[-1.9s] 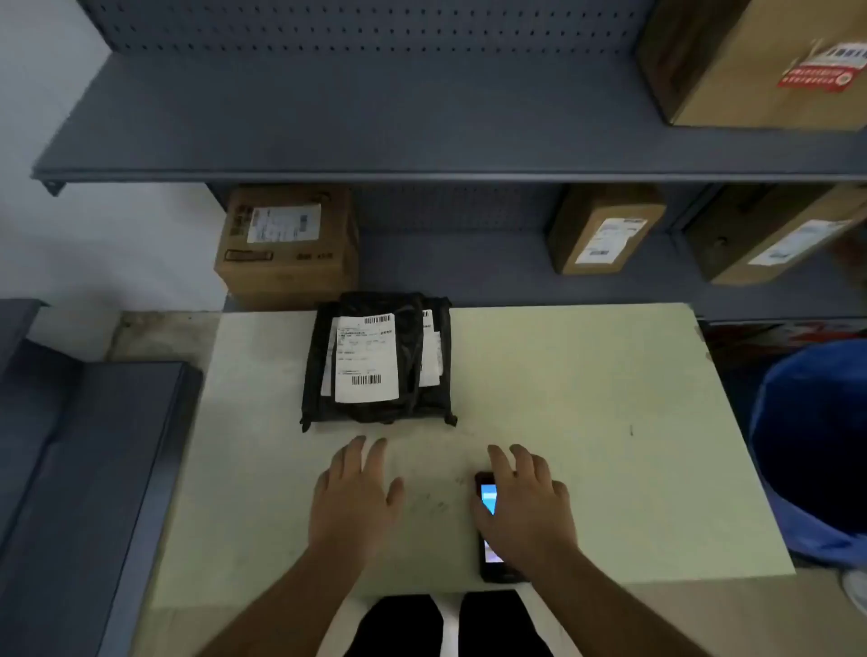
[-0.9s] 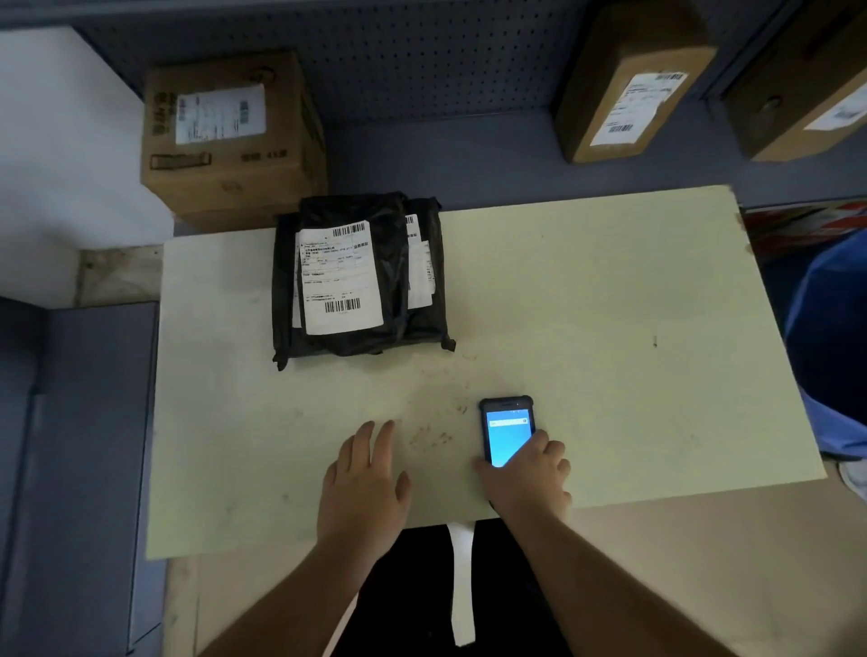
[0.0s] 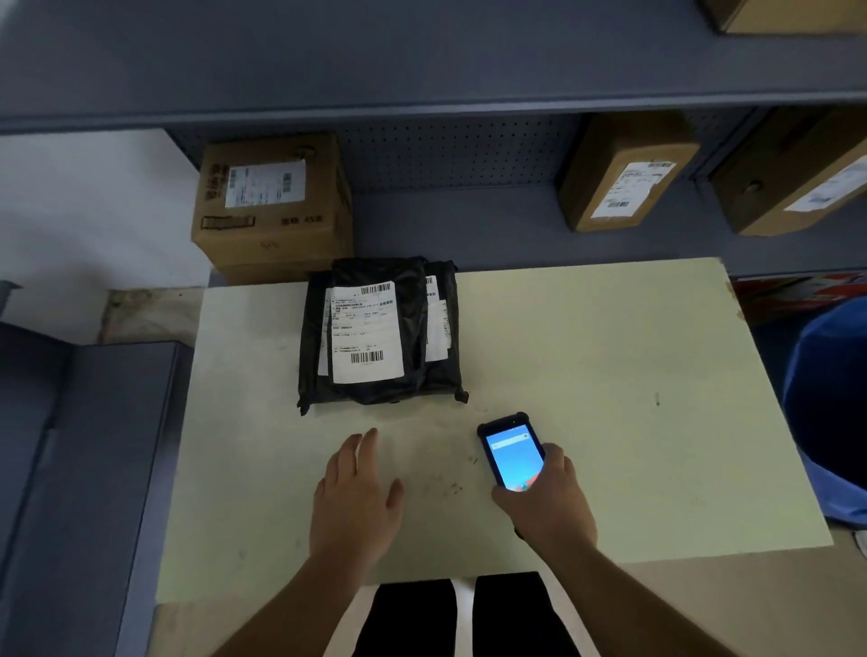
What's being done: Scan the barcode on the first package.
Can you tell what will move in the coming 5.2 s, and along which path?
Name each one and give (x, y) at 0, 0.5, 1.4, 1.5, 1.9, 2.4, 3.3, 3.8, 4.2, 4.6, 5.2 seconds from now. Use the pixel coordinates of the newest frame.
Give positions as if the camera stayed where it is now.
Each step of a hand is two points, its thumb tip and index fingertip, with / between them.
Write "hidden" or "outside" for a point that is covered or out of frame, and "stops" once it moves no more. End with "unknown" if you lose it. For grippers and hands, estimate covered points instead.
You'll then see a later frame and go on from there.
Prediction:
black handheld scanner phone: (520, 467) (490, 420) (474, 400) (478, 400) (498, 397) (516, 407) (544, 423) (542, 439) (539, 437) (542, 441) (628, 412)
black mailer package with white label: (375, 329) (375, 329) (376, 323) (378, 323) (385, 318) (390, 320) (430, 318) (437, 315) (442, 313) (439, 318) (496, 319)
left hand: (397, 478)/(369, 429) (367, 405)/(328, 375) (404, 364)/(330, 361) (406, 365)/(333, 363) (414, 363)/(348, 357) (396, 370)/(355, 360) (432, 378)/(414, 357) (440, 378)/(418, 353) (440, 377)/(418, 351) (443, 384)/(419, 357) (507, 377)/(495, 359)
right hand: (493, 492)/(534, 450) (473, 451)/(508, 407) (461, 437)/(494, 384) (464, 437)/(498, 383) (474, 437)/(515, 381) (493, 443)/(529, 388) (520, 456)/(547, 417) (510, 458)/(540, 434) (505, 454)/(535, 435) (507, 458)/(536, 441) (578, 433)/(602, 414)

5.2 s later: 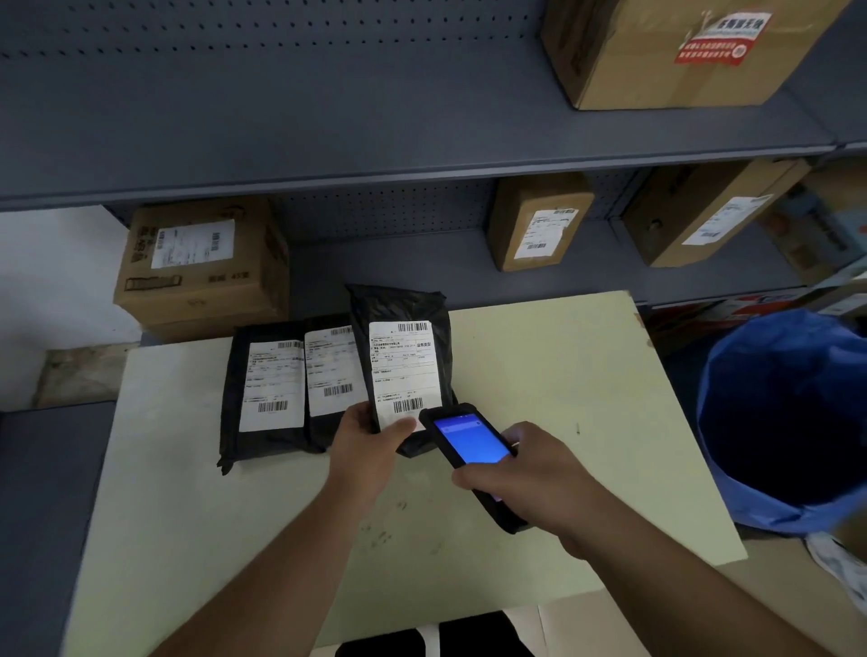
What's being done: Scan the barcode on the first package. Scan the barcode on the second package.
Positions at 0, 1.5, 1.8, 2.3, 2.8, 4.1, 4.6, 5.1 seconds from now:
black handheld scanner phone: (480, 456) (625, 444) (631, 450) (591, 460) (492, 481) (339, 480) (358, 472) (366, 470)
black mailer package with white label: (404, 366) (545, 351) (552, 352) stops
left hand: (415, 421)/(406, 404) (553, 392)/(529, 378) (555, 390)/(541, 380) (531, 405)/(497, 382) (438, 421)/(415, 399) (269, 417)/(228, 423) (300, 418)/(248, 432) (298, 420)/(237, 427)
right hand: (458, 476)/(488, 455) (612, 452)/(632, 443) (616, 453)/(638, 445) (577, 470)/(598, 457) (473, 499)/(499, 474) (316, 497)/(353, 467) (335, 488)/(372, 459) (344, 488)/(382, 461)

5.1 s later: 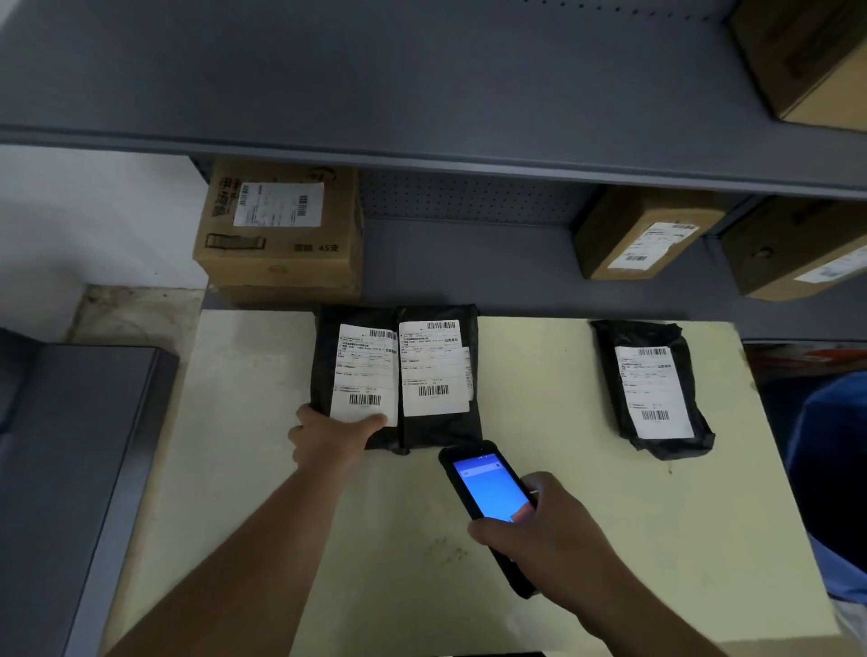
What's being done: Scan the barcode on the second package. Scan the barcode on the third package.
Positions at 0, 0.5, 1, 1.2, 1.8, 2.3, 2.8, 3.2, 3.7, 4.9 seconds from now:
black handheld scanner phone: (497, 505) (500, 506) (507, 497) (510, 495) (544, 497) (549, 495) (611, 493) (665, 503) (722, 508) (698, 503)
black mailer package with white label: (359, 377) (359, 380) (335, 347) (372, 344) (439, 356) (445, 357) (499, 365) (543, 377) (562, 384) (589, 380)
left hand: (386, 419)/(316, 414) (356, 435)/(348, 431) (345, 420)/(329, 398) (384, 423)/(351, 394) (441, 438)/(405, 399) (449, 437)/(413, 401) (514, 433)/(476, 407) (546, 433)/(539, 422) (564, 438)/(552, 429) (574, 455)/(527, 417)
right hand: (478, 525)/(509, 494) (481, 530)/(511, 502) (484, 524)/(516, 490) (487, 521)/(522, 489) (522, 523)/(551, 497) (524, 521)/(556, 496) (593, 518)/(618, 494) (649, 522)/(669, 505) (706, 518)/(722, 503) (680, 514)/(695, 497)

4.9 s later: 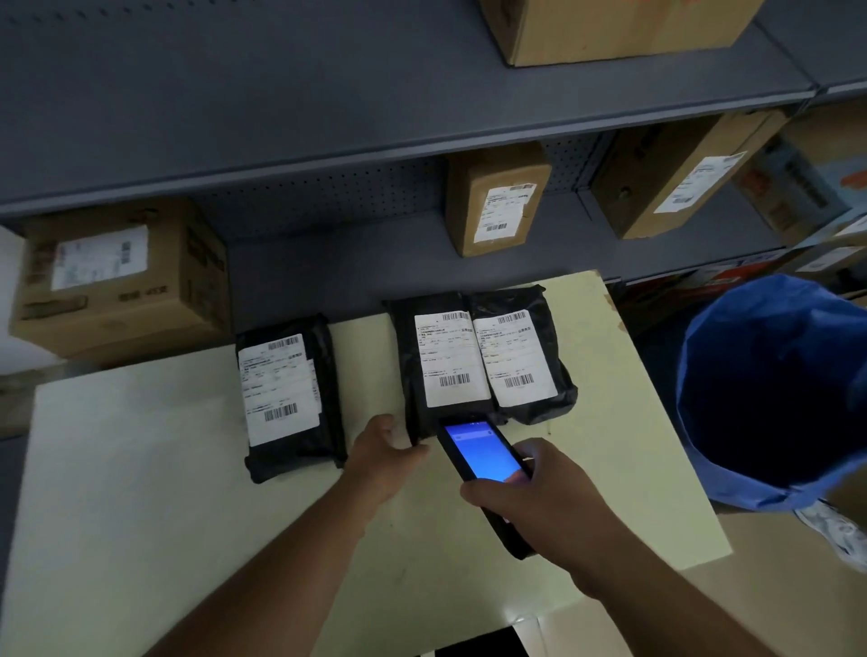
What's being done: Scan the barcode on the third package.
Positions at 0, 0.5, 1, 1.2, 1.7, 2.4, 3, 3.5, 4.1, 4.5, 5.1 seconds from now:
black handheld scanner phone: (493, 471) (389, 487) (336, 486) (338, 485) (357, 473) (383, 481) (356, 508) (308, 533) (278, 556) stops
black mailer package with white label: (286, 396) (286, 396) (279, 393) (281, 392) (292, 387) (302, 395) (278, 421) (251, 418) (243, 426) (243, 430) (229, 431)
left hand: (429, 444)/(390, 414) (329, 452)/(315, 433) (290, 436)/(246, 439) (301, 421)/(269, 436) (322, 417)/(274, 436) (314, 432)/(286, 442) (288, 480)/(284, 466) (260, 494)/(248, 463) (252, 506)/(238, 475) (251, 511)/(232, 483) (242, 507)/(221, 481)
right hand: (469, 488)/(497, 465) (364, 511)/(399, 483) (308, 512)/(344, 481) (314, 508)/(348, 482) (335, 491)/(364, 472) (362, 499)/(394, 480) (328, 536)/(367, 505) (271, 572)/(329, 532) (244, 594)/(298, 548) (240, 599)/(293, 550) (242, 598)/(301, 552)

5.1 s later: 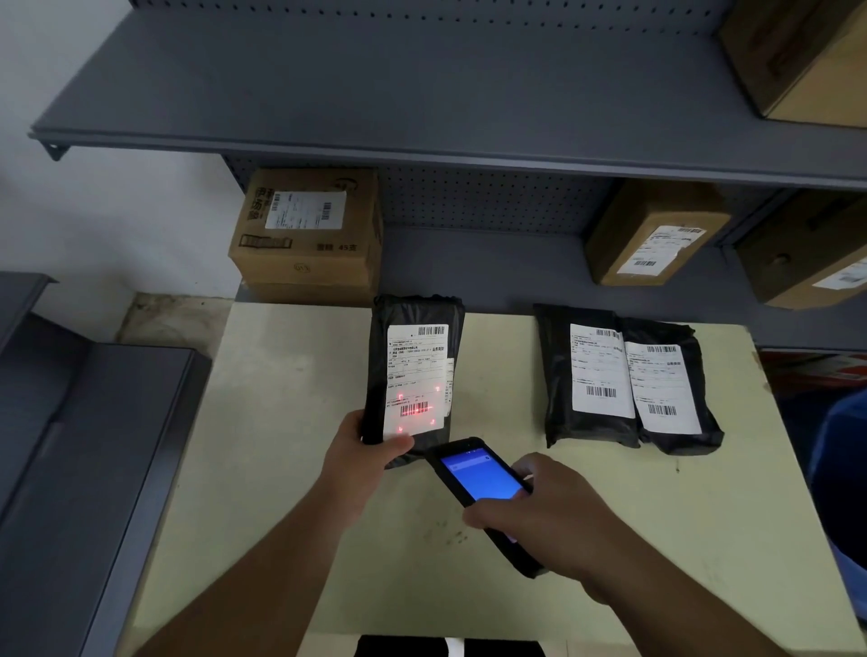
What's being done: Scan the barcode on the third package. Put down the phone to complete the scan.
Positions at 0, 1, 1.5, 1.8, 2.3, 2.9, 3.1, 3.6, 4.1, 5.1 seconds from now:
black handheld scanner phone: (488, 493) (591, 465) (716, 473) (759, 478) (775, 492) (686, 480) (640, 478) (551, 477) (527, 533) (508, 545)
black mailer package with white label: (416, 378) (505, 349) (620, 356) (654, 361) (650, 361) stops
left hand: (410, 447)/(387, 421) (506, 417)/(503, 402) (619, 411)/(611, 411) (660, 408)/(633, 404) (649, 401)/(617, 391) (579, 404)/(541, 393) (538, 415)/(505, 395) (467, 459)/(438, 421) (452, 500)/(428, 460) (438, 537)/(437, 493)
right hand: (466, 512)/(500, 494) (569, 483)/(591, 465) (701, 483)/(718, 473) (742, 486)/(761, 478) (758, 496)/(777, 486) (670, 492)/(691, 477) (626, 493)/(646, 472) (529, 492)/(566, 470) (498, 545)/(537, 531) (480, 554)/(531, 537)

